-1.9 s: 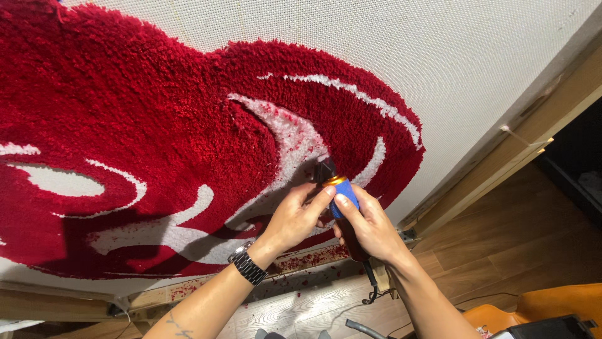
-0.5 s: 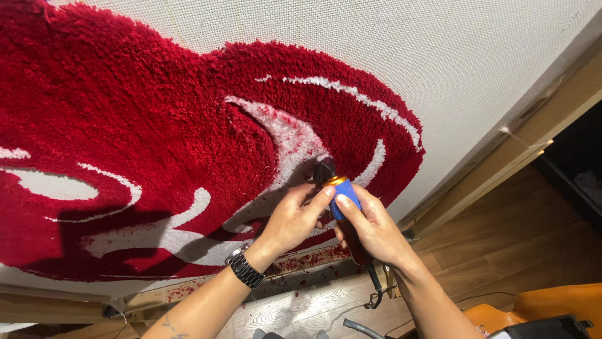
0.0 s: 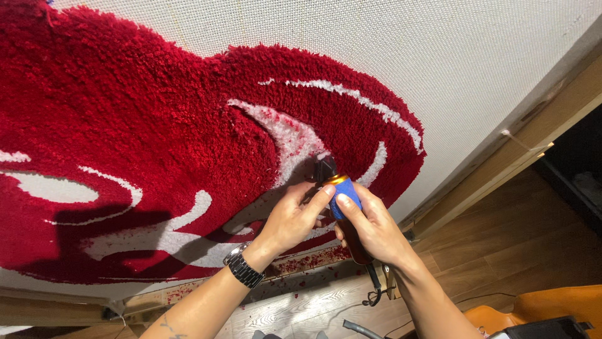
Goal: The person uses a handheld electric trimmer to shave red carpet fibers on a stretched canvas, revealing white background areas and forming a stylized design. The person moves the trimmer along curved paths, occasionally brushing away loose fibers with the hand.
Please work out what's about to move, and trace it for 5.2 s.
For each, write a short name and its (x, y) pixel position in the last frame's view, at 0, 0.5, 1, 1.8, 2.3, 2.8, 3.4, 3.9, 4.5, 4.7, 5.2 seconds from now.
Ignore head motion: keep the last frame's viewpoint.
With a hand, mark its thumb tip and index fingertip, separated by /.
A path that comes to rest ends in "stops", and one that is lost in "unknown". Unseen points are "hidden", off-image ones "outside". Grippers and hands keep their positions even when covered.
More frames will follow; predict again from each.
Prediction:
left hand: (335, 186)/(334, 196) (333, 185)/(333, 194) (334, 193)/(335, 197) (330, 183)/(331, 193) (331, 193)/(332, 199) (330, 184)/(331, 199) (325, 181)/(326, 195) (332, 202)/(344, 189) (344, 203)/(348, 193) (342, 200)/(347, 189) (346, 194)/(328, 182)
right hand: (340, 195)/(327, 204) (341, 193)/(326, 201) (343, 199)/(328, 202) (339, 192)/(324, 195) (342, 200)/(326, 203) (340, 194)/(324, 197) (340, 191)/(322, 190) (342, 214)/(343, 186) (340, 212)/(359, 189) (338, 211)/(356, 188) (337, 207)/(356, 183)

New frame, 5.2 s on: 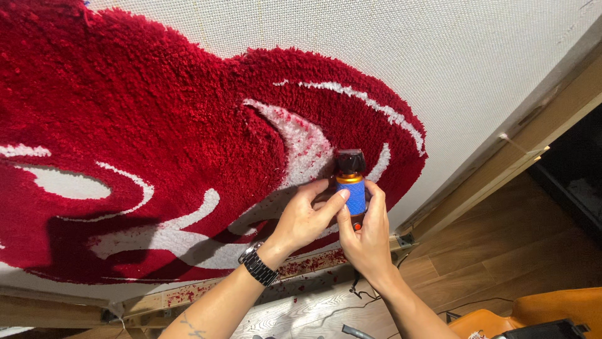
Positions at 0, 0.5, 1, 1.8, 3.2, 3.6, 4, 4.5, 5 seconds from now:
electric trimmer with blue grip: (351, 196) (351, 198) (352, 193) (349, 188) (350, 188) (350, 190) (346, 185) (343, 182) (349, 189)
left hand: (354, 192)/(334, 181) (355, 193)/(339, 181) (355, 189)/(335, 179) (341, 182)/(322, 175) (350, 186)/(345, 174) (352, 187)/(342, 177) (340, 182)/(329, 172) (339, 177)/(333, 173) (341, 189)/(349, 176)
right hand: (343, 205)/(362, 182) (342, 207)/(365, 183) (341, 203)/(364, 179) (338, 196)/(362, 171) (339, 199)/(364, 171) (338, 200)/(363, 172) (335, 195)/(360, 167) (332, 193)/(358, 165) (338, 200)/(362, 173)

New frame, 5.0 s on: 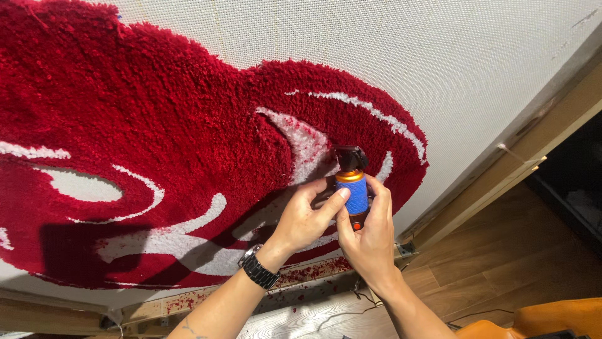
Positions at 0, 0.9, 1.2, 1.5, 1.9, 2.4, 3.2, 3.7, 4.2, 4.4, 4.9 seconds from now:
electric trimmer with blue grip: (353, 194) (344, 183) (347, 187) (371, 193) (370, 207) (363, 214) (363, 208) (362, 201) stops
left hand: (346, 193)/(353, 182) (335, 183)/(341, 172) (337, 186)/(345, 173) (339, 182)/(331, 153) (336, 177)/(326, 180) (357, 210)/(336, 203) (358, 200)/(345, 203) (360, 194)/(341, 191) (359, 191)/(344, 191) (357, 193)/(343, 191) (353, 199)/(353, 209)
right hand: (342, 205)/(365, 179) (334, 196)/(360, 169) (335, 198)/(362, 169) (359, 203)/(384, 175) (372, 211)/(364, 191) (362, 212)/(346, 202) (362, 202)/(346, 208) (359, 196)/(348, 206) (360, 196)/(347, 205) (360, 196)/(348, 203) (361, 202)/(345, 199)

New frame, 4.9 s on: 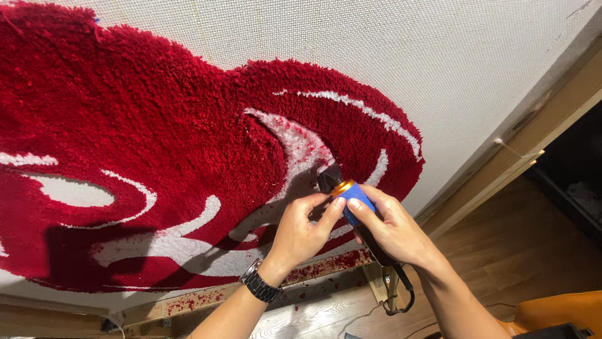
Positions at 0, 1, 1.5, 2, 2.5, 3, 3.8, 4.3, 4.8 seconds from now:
left hand: (343, 199)/(344, 208) (338, 193)/(335, 205) (338, 194)/(341, 206) (340, 191)/(340, 199) (339, 183)/(338, 194) (341, 191)/(340, 205) (340, 181)/(338, 198) (340, 187)/(340, 201) (341, 183)/(340, 196)
right hand: (352, 202)/(337, 199) (348, 195)/(334, 192) (348, 198)/(332, 193) (350, 194)/(334, 191) (346, 190)/(333, 194) (349, 193)/(334, 198) (346, 187)/(337, 198) stops

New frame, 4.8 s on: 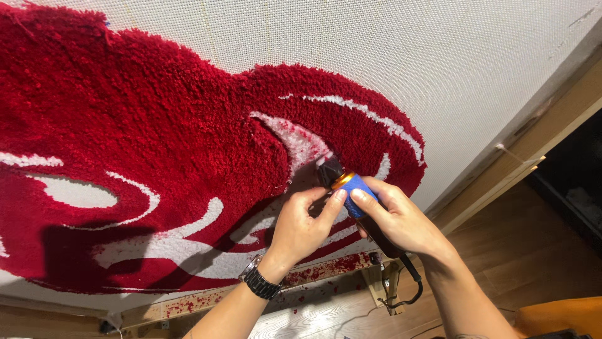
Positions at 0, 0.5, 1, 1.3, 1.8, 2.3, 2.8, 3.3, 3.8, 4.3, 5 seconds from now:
electric trimmer with blue grip: (358, 194) (355, 191) (351, 189) (350, 188) (354, 192) (352, 188) (350, 185) (351, 187) (353, 184) stops
left hand: (346, 187)/(344, 200) (343, 185)/(341, 201) (338, 185)/(334, 201) (333, 185)/(336, 196) (339, 191)/(341, 193) (333, 188)/(338, 190) (330, 185)/(336, 194) (334, 189)/(341, 193) (336, 188)/(338, 193) stops
right hand: (354, 191)/(342, 202) (350, 189)/(336, 197) (344, 185)/(333, 195) (347, 181)/(334, 187) (348, 191)/(339, 189) (345, 184)/(340, 189) (343, 184)/(338, 186) (343, 191)/(336, 186) (344, 187)/(342, 189) (344, 186)/(343, 190) (346, 183)/(350, 190)

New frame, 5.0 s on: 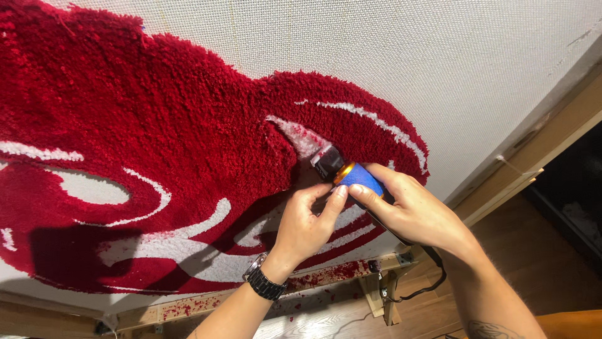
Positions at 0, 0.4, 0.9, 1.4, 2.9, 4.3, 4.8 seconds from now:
electric trimmer with blue grip: (361, 184) (360, 182) (355, 178) (351, 176) (359, 249) (330, 251) (328, 251)
left hand: (346, 187)/(347, 195) (344, 187)/(345, 197) (340, 185)/(342, 194) (335, 184)/(338, 191) (325, 218)/(325, 218) (344, 242)/(334, 246) (341, 237)/(332, 243)
right hand: (355, 187)/(358, 194) (354, 186)/(357, 192) (351, 185)/(352, 188) (346, 186)/(344, 184) (354, 245)/(346, 242) (319, 250)/(318, 248) (320, 247)/(316, 248)

